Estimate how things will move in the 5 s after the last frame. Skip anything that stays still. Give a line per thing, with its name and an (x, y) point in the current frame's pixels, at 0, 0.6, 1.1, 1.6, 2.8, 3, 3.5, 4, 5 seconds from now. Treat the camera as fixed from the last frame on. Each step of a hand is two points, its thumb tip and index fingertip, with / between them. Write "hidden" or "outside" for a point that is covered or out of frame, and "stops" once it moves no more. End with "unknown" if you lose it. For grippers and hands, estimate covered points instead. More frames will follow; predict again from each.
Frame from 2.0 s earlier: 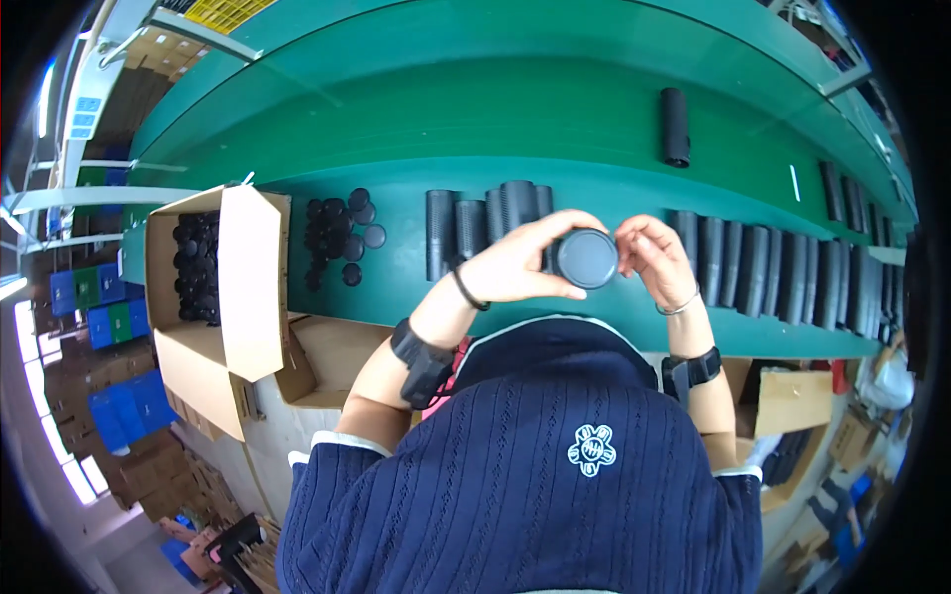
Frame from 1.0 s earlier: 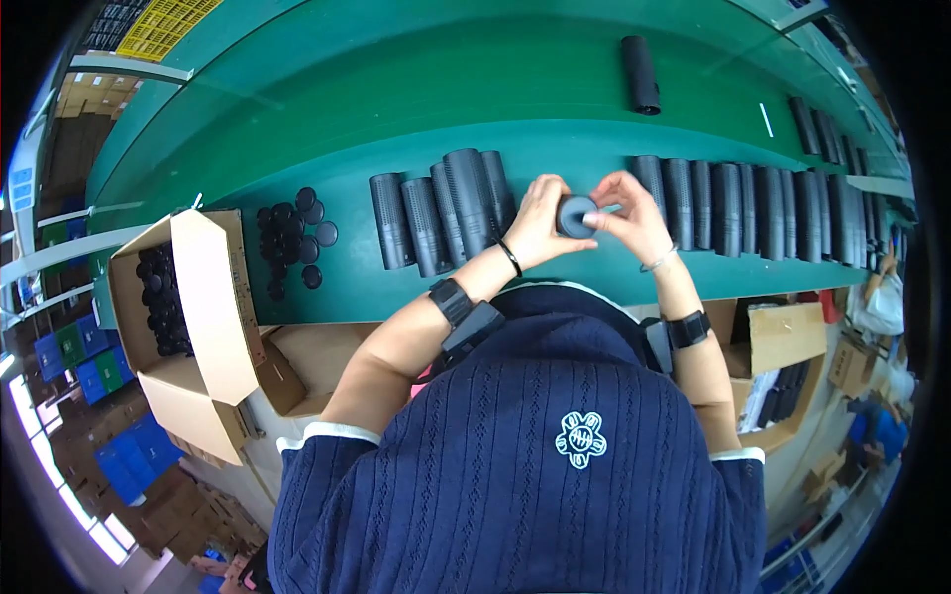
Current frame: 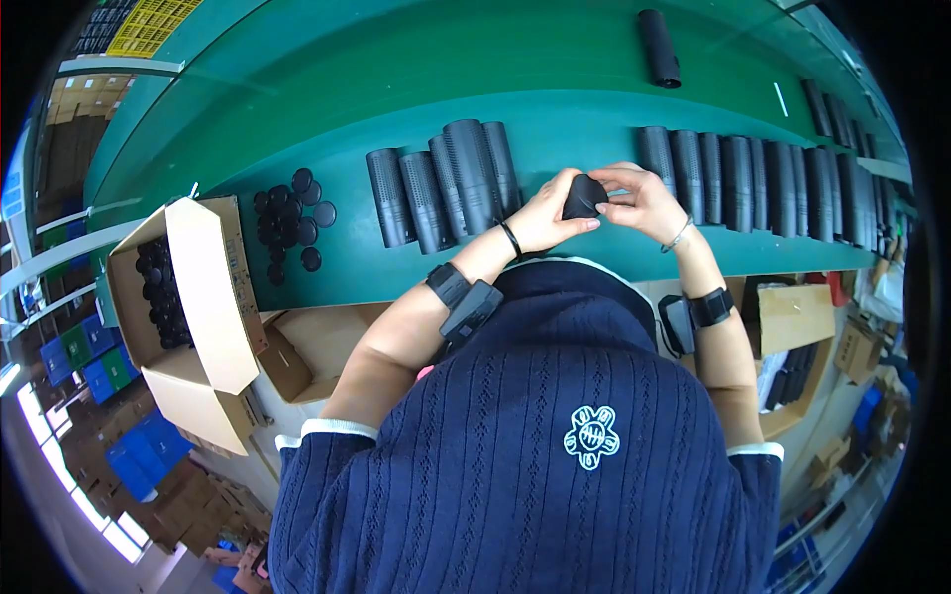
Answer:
black plastic tube: (568, 211) (553, 230) (535, 242) (514, 243) (344, 304) (327, 337) (315, 328) (425, 260) (582, 219)
round black cap: (590, 193) (581, 212) (561, 233) (540, 233) (352, 194) (325, 214) (331, 208) (338, 201) (338, 201)
round black cap: (311, 258) (311, 258) (311, 258) (311, 258) (311, 258) (311, 258) (309, 247) (484, 178) (615, 220)
left hand: (594, 224)/(587, 183) (590, 244)/(587, 211) (576, 262)/(553, 228) (555, 268)/(526, 234) (362, 290)/(339, 272) (331, 320)/(315, 307) (311, 323)/(299, 294) (432, 263)/(422, 200) (609, 253)/(612, 192)
right hand: (601, 206)/(592, 176) (596, 225)/(585, 200) (578, 228)/(564, 213) (555, 250)/(539, 215) (353, 180)/(340, 176) (321, 200)/(300, 197) (313, 264)/(306, 242) (490, 165)/(487, 163) (619, 244)/(618, 198)

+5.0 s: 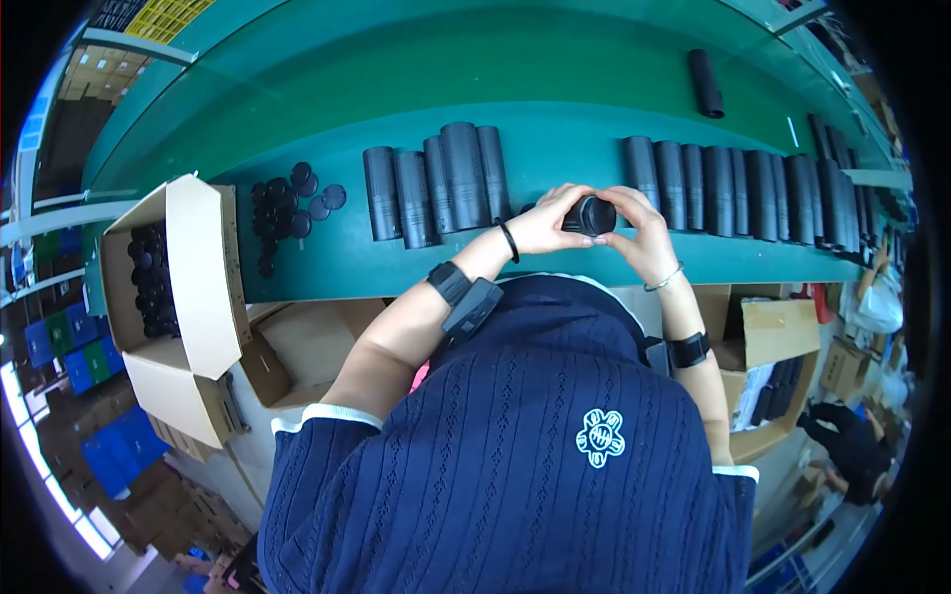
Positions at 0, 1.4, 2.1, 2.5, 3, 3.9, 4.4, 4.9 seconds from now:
round black cap: (599, 217) (596, 215) (591, 216) (591, 218) (590, 217) (566, 216) (570, 205) (579, 210)
left hand: (593, 250)/(597, 194) (598, 236)/(596, 201) (597, 235)/(597, 203) (596, 237)/(595, 205) (598, 234)/(594, 206) (581, 232)/(577, 181) (587, 221)/(583, 174) (588, 232)/(589, 182)
right hand: (603, 241)/(602, 196) (596, 244)/(596, 201) (591, 245)/(592, 199) (591, 246)/(594, 200) (587, 245)/(591, 202) (573, 209)/(565, 199) (580, 196)/(571, 190) (592, 209)/(581, 191)

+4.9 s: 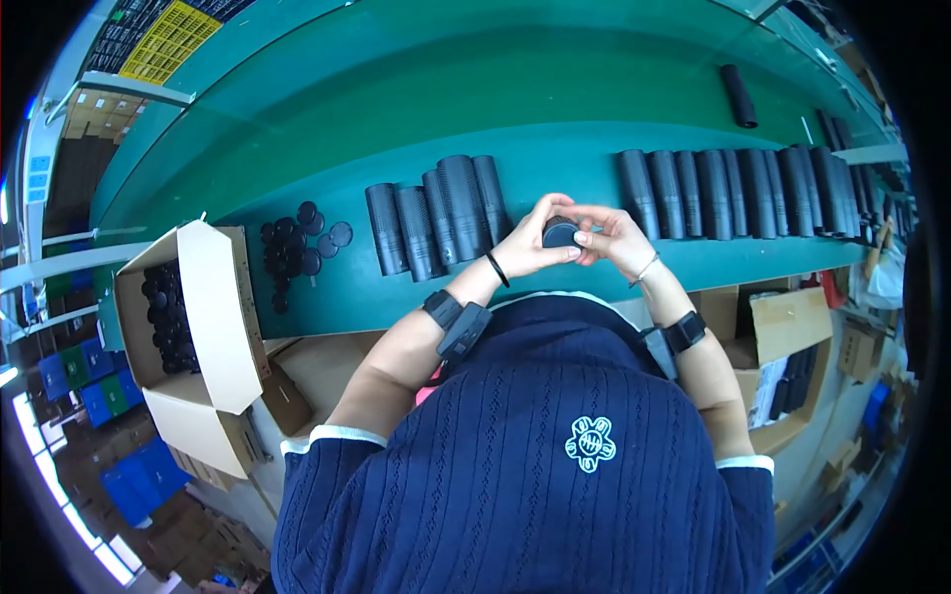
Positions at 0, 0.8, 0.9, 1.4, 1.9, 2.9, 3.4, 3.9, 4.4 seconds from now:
black plastic tube: (556, 238) (561, 222) (553, 219) (546, 235) (545, 209) (551, 226) (552, 230) (554, 216) (548, 211)
round black cap: (562, 235) (558, 190) (567, 209) (555, 227) (554, 197) (563, 216) (563, 221) (562, 206) (558, 202)
left hand: (574, 255)/(569, 205) (569, 228)/(563, 177) (569, 245)/(569, 190) (558, 256)/(559, 200) (563, 232)/(554, 177) (564, 242)/(560, 193) (569, 247)/(565, 200) (577, 241)/(568, 180) (573, 233)/(562, 183)
right hand: (574, 232)/(562, 216) (599, 206)/(584, 193) (590, 201)/(572, 186) (577, 221)/(563, 207) (567, 218)/(562, 188) (555, 240)/(564, 190) (575, 229)/(569, 200) (555, 246)/(561, 188) (548, 240)/(545, 193)

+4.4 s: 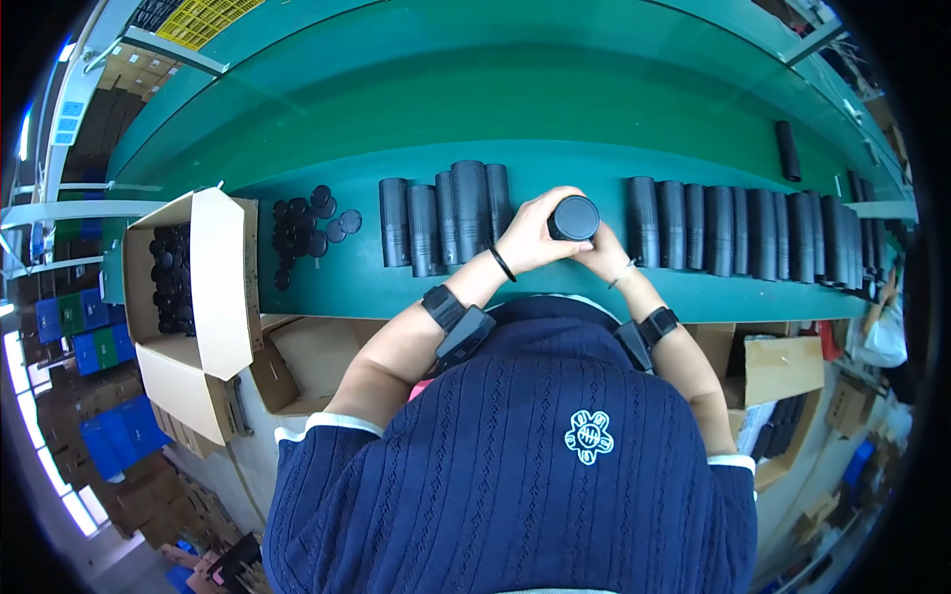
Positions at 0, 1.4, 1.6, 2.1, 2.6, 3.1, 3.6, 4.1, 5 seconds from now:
black plastic tube: (566, 224) (565, 232) (566, 228) (552, 227) (547, 229) (557, 226) (560, 240) (565, 236) (563, 258)
round black cap: (576, 217) (571, 222) (574, 218) (559, 221) (555, 223) (565, 207) (568, 222) (580, 220) (589, 251)
left hand: (586, 249)/(583, 199) (584, 253)/(570, 198) (577, 234)/(571, 200) (564, 249)/(557, 196) (558, 245)/(554, 202) (573, 248)/(563, 193) (572, 250)/(565, 208) (579, 252)/(577, 209) (583, 277)/(582, 242)
right hand: (562, 253)/(567, 207) (587, 225)/(576, 201) (587, 221)/(580, 201) (569, 251)/(568, 201) (557, 251)/(563, 201) (552, 234)/(572, 190) (559, 250)/(573, 202) (570, 247)/(581, 199) (598, 262)/(592, 233)

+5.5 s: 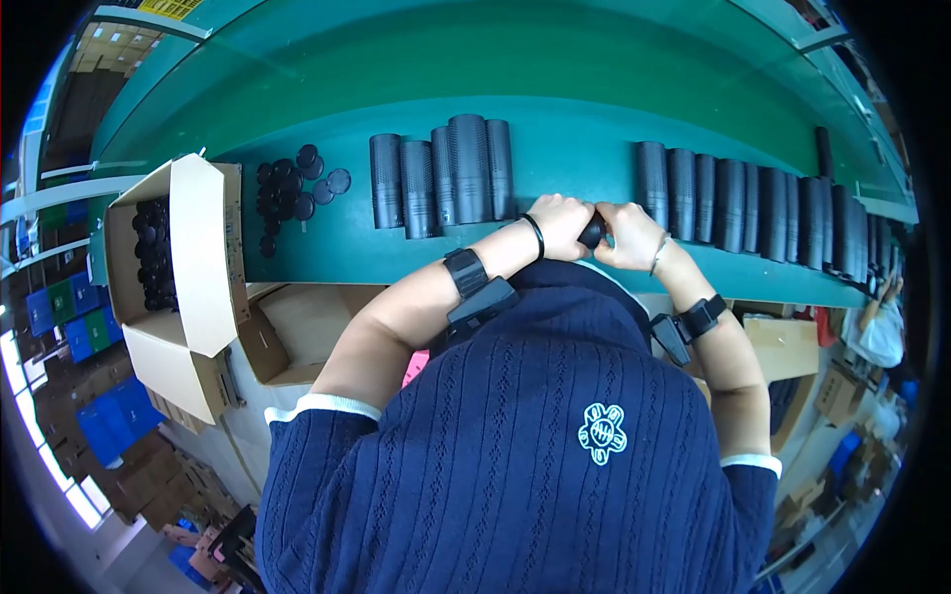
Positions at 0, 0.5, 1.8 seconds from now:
black plastic tube: (565, 232) (561, 234) (435, 235)
round black cap: (596, 229) (589, 233) (455, 223)
left hand: (586, 252)/(582, 222) (580, 259)/(578, 225) (453, 251)/(441, 225)
right hand: (608, 235)/(606, 223) (602, 243)/(594, 216) (470, 232)/(453, 204)

